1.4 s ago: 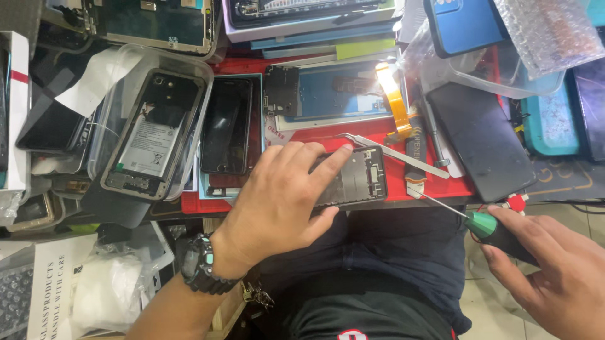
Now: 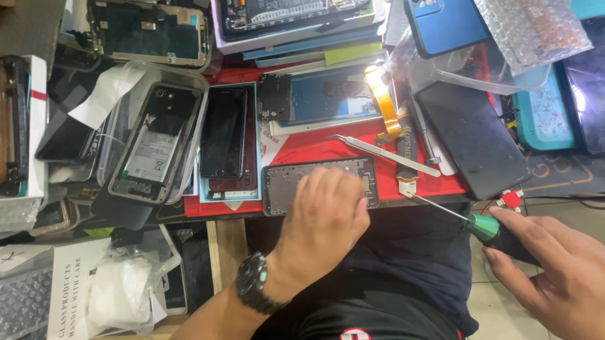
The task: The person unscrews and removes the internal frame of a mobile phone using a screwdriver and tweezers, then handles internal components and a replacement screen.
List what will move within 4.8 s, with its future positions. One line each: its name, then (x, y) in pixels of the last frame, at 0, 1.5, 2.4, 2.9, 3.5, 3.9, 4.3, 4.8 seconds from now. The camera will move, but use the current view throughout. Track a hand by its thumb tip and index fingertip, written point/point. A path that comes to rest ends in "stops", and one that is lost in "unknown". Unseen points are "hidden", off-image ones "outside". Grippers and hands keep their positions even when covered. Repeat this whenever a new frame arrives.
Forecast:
green and black electric screwdriver: (503, 238) (441, 172) (437, 147) (424, 147) (430, 149) (413, 149) (397, 149) (357, 145)
left hand: (365, 207)/(358, 198) (313, 218)/(310, 178) (307, 206)/(314, 173) (308, 205)/(314, 172) (306, 205)/(313, 172) stops
right hand: (485, 246)/(494, 205) (444, 184)/(433, 151) (446, 159)/(426, 126) (434, 160)/(415, 129) (438, 160)/(418, 127) (422, 162)/(406, 131) (401, 165)/(388, 130) (365, 157)/(357, 126)

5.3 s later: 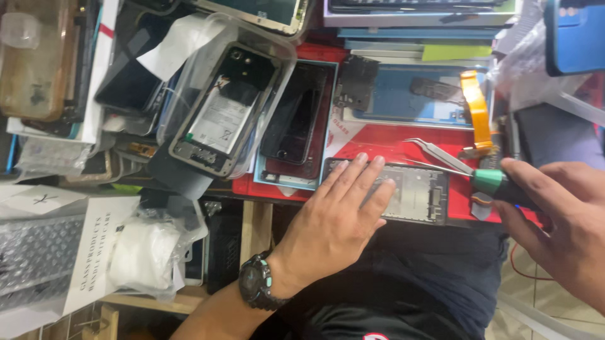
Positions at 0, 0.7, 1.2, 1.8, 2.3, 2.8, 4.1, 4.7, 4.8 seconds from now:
grey metal phone frame: (386, 191) (394, 192) (399, 194) (398, 197) (398, 197) (398, 197) (402, 200) (399, 203) (398, 205)
green and black electric screwdriver: (506, 188) (558, 221) (562, 232) outside outside hidden hidden hidden hidden
left hand: (382, 221)/(391, 181) (405, 180)/(405, 173) (414, 170)/(411, 163) (441, 278)/(457, 263) (376, 242)/(389, 193) (365, 230)/(362, 158) (375, 228)/(368, 173) (374, 229)/(368, 187) (376, 230)/(370, 191)
right hand: (502, 204)/(508, 162) (539, 235)/(557, 199) (542, 248)/(562, 207) outside outside (597, 222)/outside (431, 237)/(445, 236) (425, 225)/(426, 217) (415, 232)/(416, 222)

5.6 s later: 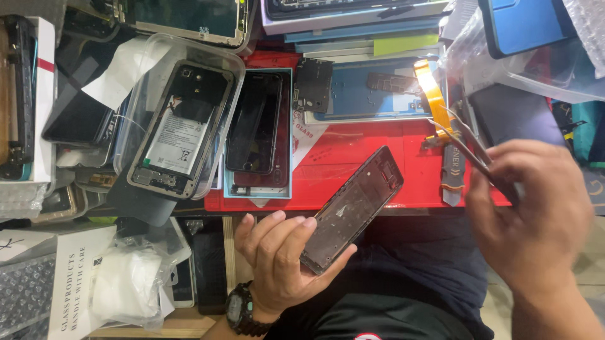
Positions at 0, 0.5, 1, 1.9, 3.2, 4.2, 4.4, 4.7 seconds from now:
grey metal phone frame: (350, 211) (356, 217) (364, 217) (377, 218) (362, 217) stops
curved metal tweezers: (477, 156) (452, 209) (453, 214) (456, 212) (429, 244) (452, 214) (451, 217) (445, 225)
left hand: (353, 249)/(312, 226) (365, 260)/(303, 238) (372, 260)/(322, 245) (377, 257)/(353, 273) (360, 255)/(309, 256) stops
right hand: (471, 170)/(487, 172) (460, 216)/(459, 203) (464, 225)/(461, 210) (463, 228)/(458, 207) (442, 255)/(438, 236) (461, 225)/(458, 212) (459, 229)/(456, 212) (455, 236)/(453, 219)

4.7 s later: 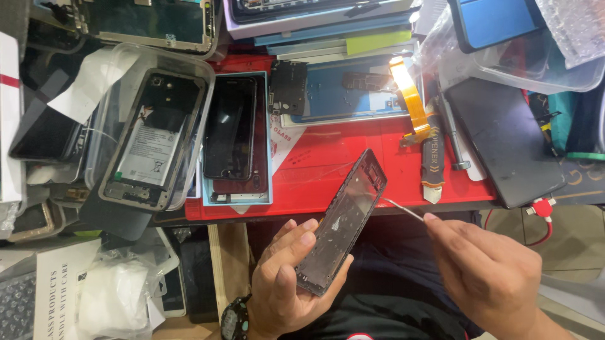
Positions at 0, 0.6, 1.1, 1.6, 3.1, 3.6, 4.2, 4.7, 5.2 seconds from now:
grey metal phone frame: (341, 222) (338, 222) (332, 217) (325, 212) (343, 184) stops
curved metal tweezers: (425, 220) (416, 232) (419, 227) (401, 237) (444, 206) (422, 203) (395, 206) (376, 203) (367, 206)
left hand: (345, 259)/(281, 268) (343, 257)/(279, 266) (340, 255)/(289, 224) (331, 247)/(253, 217) (294, 197)/(327, 156) (291, 195)/(325, 154) (290, 192)/(324, 155) (280, 191)/(321, 154) (276, 194)/(316, 153)
right hand: (435, 232)/(430, 214) (430, 242)/(421, 224) (428, 233)/(425, 218) (410, 247)/(404, 229) (469, 219)/(453, 198) (451, 220)/(428, 200) (424, 221)/(404, 203) (405, 218)/(392, 204) (390, 214)/(376, 200)

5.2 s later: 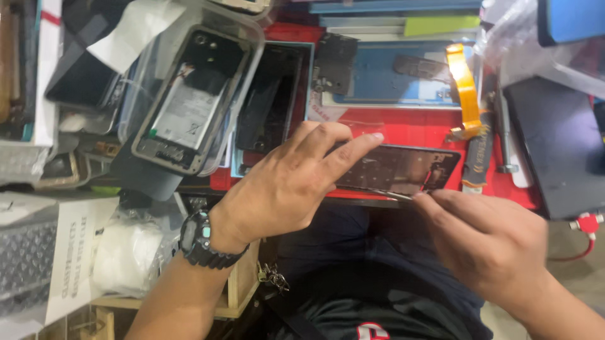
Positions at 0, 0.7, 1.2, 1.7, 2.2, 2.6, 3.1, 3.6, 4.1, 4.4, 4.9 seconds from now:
curved metal tweezers: (412, 199) (407, 192) (409, 195) (390, 201) (414, 200) (350, 196) (465, 167) (495, 165) (487, 157) (473, 151) (426, 142)
left hand: (318, 173)/(372, 135) (305, 177)/(369, 126) (304, 166)/(357, 118) (303, 167)/(358, 120) (293, 173)/(357, 125) (305, 178)/(351, 112) (333, 199)/(352, 102) (334, 205)/(357, 168) (335, 183)/(354, 164) (330, 179)/(354, 161) (329, 180)/(351, 161)
right hand: (435, 211)/(424, 194) (427, 210)/(420, 196) (428, 211)/(418, 190) (408, 217)/(393, 201) (433, 215)/(418, 198) (367, 211)/(352, 193) (480, 178)/(484, 165) (507, 176)/(508, 159) (501, 169)/(497, 149) (485, 160)/(483, 140) (442, 160)/(434, 138)

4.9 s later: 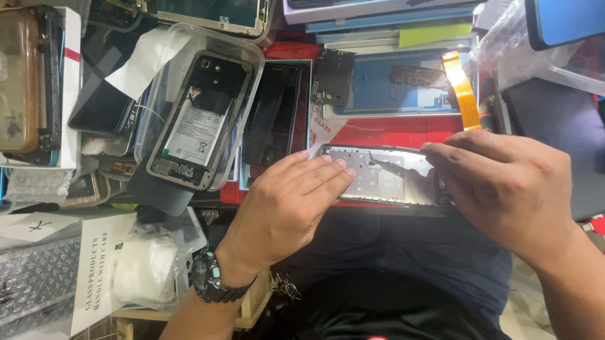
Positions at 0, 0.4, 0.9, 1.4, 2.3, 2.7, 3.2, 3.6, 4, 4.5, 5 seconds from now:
grey metal phone frame: (386, 176) (385, 175) (383, 178) (378, 185) (389, 192) (420, 202) (407, 201) (402, 201) (392, 210) (395, 180) (389, 170)
curved metal tweezers: (422, 151) (415, 151) (406, 156) (469, 178) (471, 154) (488, 156) (497, 157) (488, 149) (474, 144) (475, 136) (492, 137)
left hand: (330, 190)/(351, 172) (330, 191)/(350, 173) (330, 195)/(352, 173) (339, 198)/(358, 173) (368, 159)/(366, 142) (388, 158)/(388, 158) (369, 237)/(379, 149) (359, 239)/(359, 128) (345, 257)/(323, 150) (328, 232)/(330, 184) (204, 308)/(183, 295)
right hand: (437, 168)/(429, 148) (431, 167)/(424, 147) (427, 178)/(415, 157) (476, 198)/(480, 188) (511, 181)/(514, 160) (512, 181)/(515, 157) (475, 239)/(511, 177) (455, 244)/(497, 160) (450, 253)/(485, 176) (434, 225)/(462, 158) (472, 219)/(500, 209)

